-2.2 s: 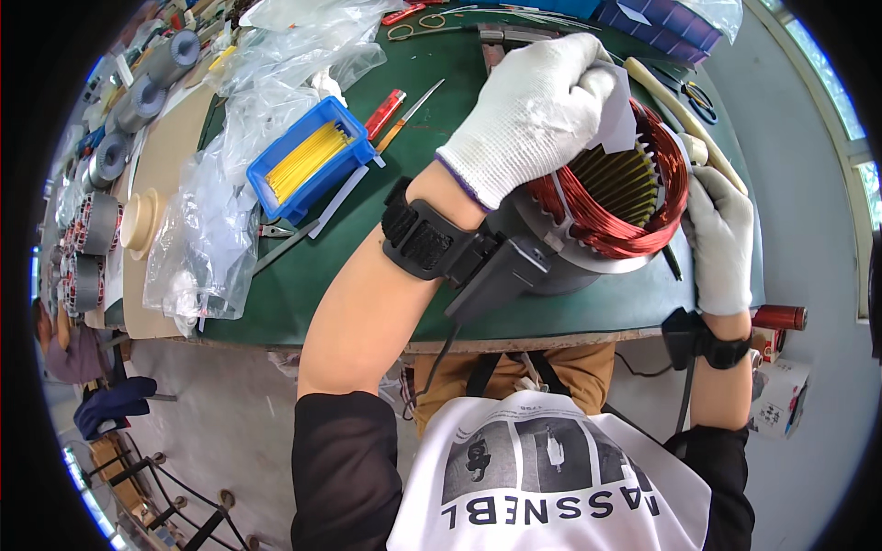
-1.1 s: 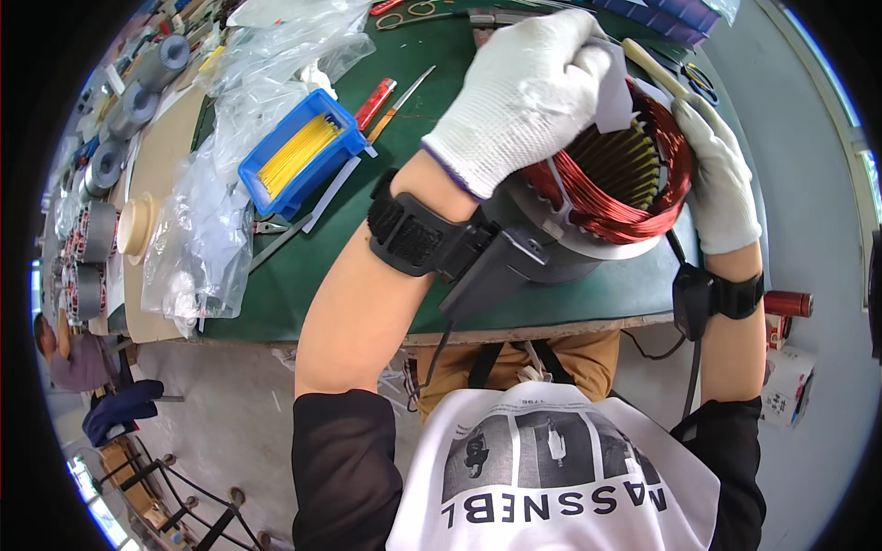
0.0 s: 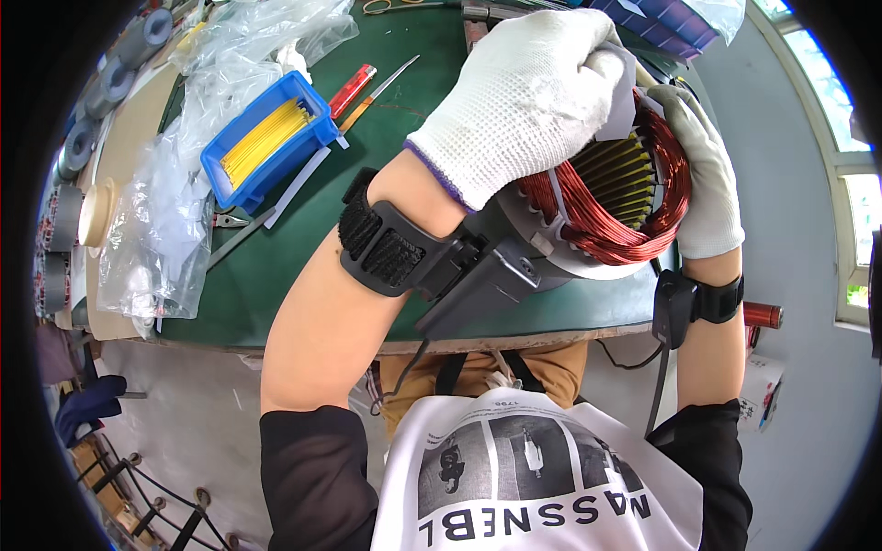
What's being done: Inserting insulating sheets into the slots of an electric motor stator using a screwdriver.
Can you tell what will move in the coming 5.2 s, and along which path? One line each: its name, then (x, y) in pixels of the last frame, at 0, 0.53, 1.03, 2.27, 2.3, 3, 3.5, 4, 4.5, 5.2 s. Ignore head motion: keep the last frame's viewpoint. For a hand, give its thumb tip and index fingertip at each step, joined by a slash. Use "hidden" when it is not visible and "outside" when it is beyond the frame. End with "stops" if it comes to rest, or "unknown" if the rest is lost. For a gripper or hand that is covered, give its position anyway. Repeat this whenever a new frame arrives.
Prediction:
motor stator with red copper windings: (597, 193) (600, 195) (594, 192) (589, 174) stops
white insulating sheet: (619, 99) (625, 99) (622, 101) (571, 115) (573, 116) (581, 110) (579, 105) stops
white insulating sheet: hidden hidden hidden (712, 188) (700, 188) (673, 122) (681, 141) (678, 125) (662, 101) (637, 79)
left hand: (612, 52)/(608, 62) (613, 60)/(602, 65) (613, 59)/(603, 59) (564, 71)/(558, 75) (563, 72)/(557, 76) (590, 70)/(578, 63) (593, 55)/(582, 60) (592, 55)/(583, 58) (591, 63)/(582, 70) (592, 57)/(581, 62)
right hand: (679, 104)/(648, 86) (687, 110)/(649, 80) (664, 111)/(637, 83) (702, 187)/(698, 157) (694, 188)/(688, 163) (669, 125)/(658, 116) (685, 131)/(674, 125) (666, 131)/(655, 127) (666, 133)/(656, 132) (656, 130)/(644, 122)

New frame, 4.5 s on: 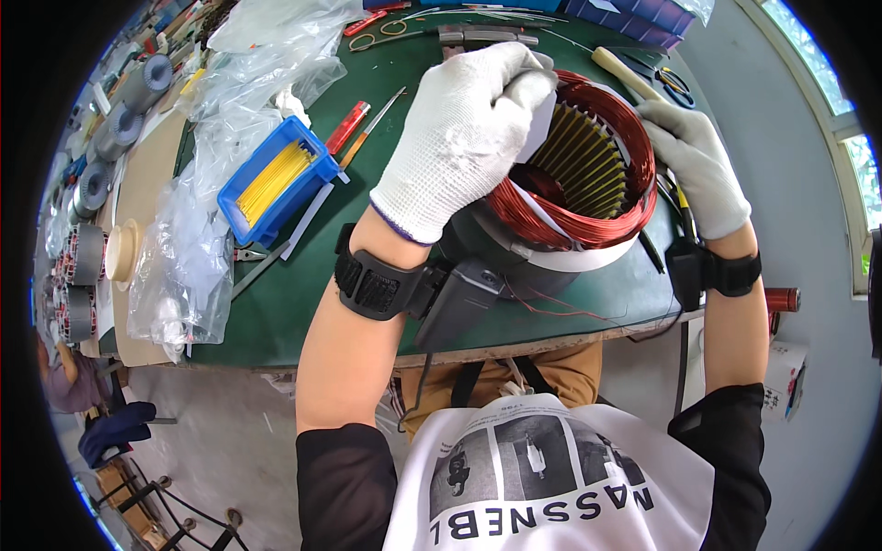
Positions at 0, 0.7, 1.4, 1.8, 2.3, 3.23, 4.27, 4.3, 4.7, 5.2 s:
white insulating sheet: (539, 121) (540, 120) (542, 125) (537, 124) (521, 119) (670, 111) (637, 111) (637, 108) (616, 96) (611, 92)
white insulating sheet: (627, 101) (599, 83) (594, 83) (580, 80) hidden hidden hidden hidden hidden hidden
left hand: (547, 78)/(545, 85) (546, 72)/(542, 77) (550, 76)/(548, 75) (550, 73)/(545, 76) (535, 66)/(537, 83) (536, 76)/(513, 59) (546, 89)/(555, 70) stops
right hand: (643, 131)/(636, 131) (633, 130)/(622, 123) (643, 100)/(622, 89) (605, 73)/(586, 84) (582, 72)/(548, 69) (680, 113)/(661, 98) (636, 117)/(625, 116) (637, 120)/(626, 119) (643, 120)/(630, 119) (634, 121)/(626, 119)

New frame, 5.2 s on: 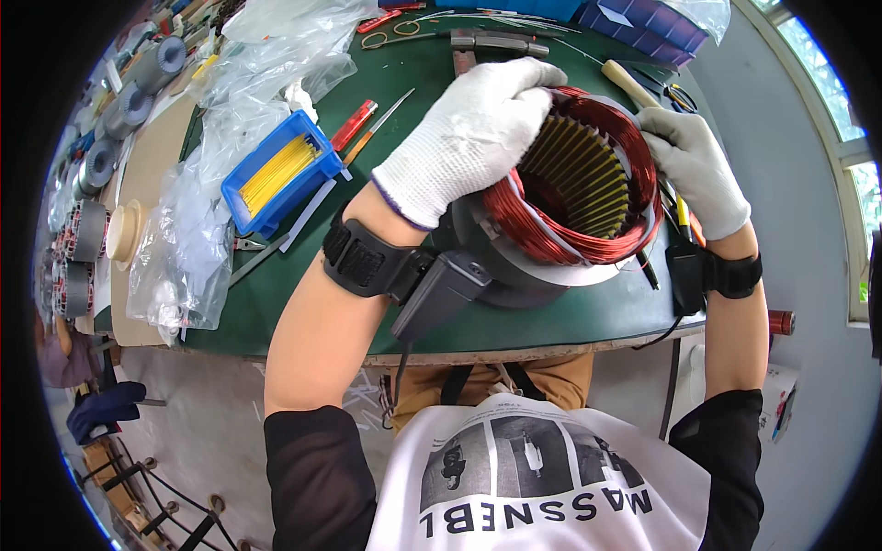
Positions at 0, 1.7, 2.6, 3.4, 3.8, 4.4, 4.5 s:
left hand: (543, 100)/(559, 84) (551, 100)/(565, 87) (547, 97)/(566, 85) (536, 99)/(552, 90) (582, 91)/(584, 78) (615, 114)/(598, 117) (616, 112)/(601, 117)
right hand: (634, 137)/(627, 134) (639, 149)/(625, 149) (643, 91)/(625, 92) (574, 85)/(561, 89) (637, 120)/(619, 120) (637, 130)/(617, 134) (634, 142)/(626, 136)

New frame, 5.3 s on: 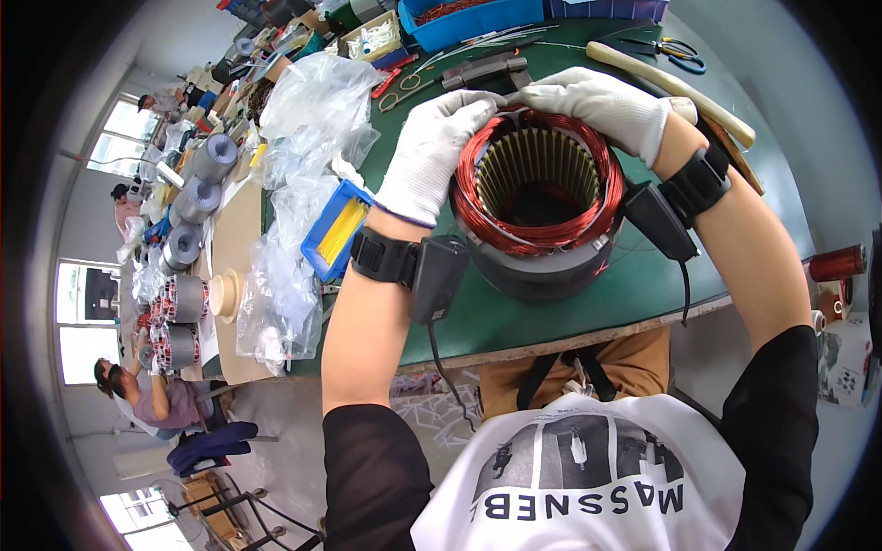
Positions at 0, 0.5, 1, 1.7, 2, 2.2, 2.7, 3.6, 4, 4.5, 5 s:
motor stator with red copper windings: (537, 197) (536, 203) (538, 199) (560, 198) (563, 194) (567, 191) (535, 192) (539, 196) (532, 201) (533, 199) (539, 202)
left hand: (486, 105)/(500, 103) (483, 112)/(495, 110) (477, 110)/(498, 104) (539, 98)/(540, 101) (522, 104)/(517, 108) (526, 103)/(522, 108) (487, 169)/(466, 132) (485, 105)/(509, 107) (482, 123)/(496, 113) (466, 121)/(488, 111) (454, 169)/(445, 131)
right hand: (517, 98)/(513, 112) (503, 107)/(518, 106) (500, 104)/(526, 107) (543, 86)/(543, 95) (603, 125)/(592, 95) (602, 139)/(584, 103) (590, 162)/(585, 120) (539, 116)/(521, 96) (515, 101)/(503, 105) (545, 106)/(534, 110) (666, 483)/(709, 462)

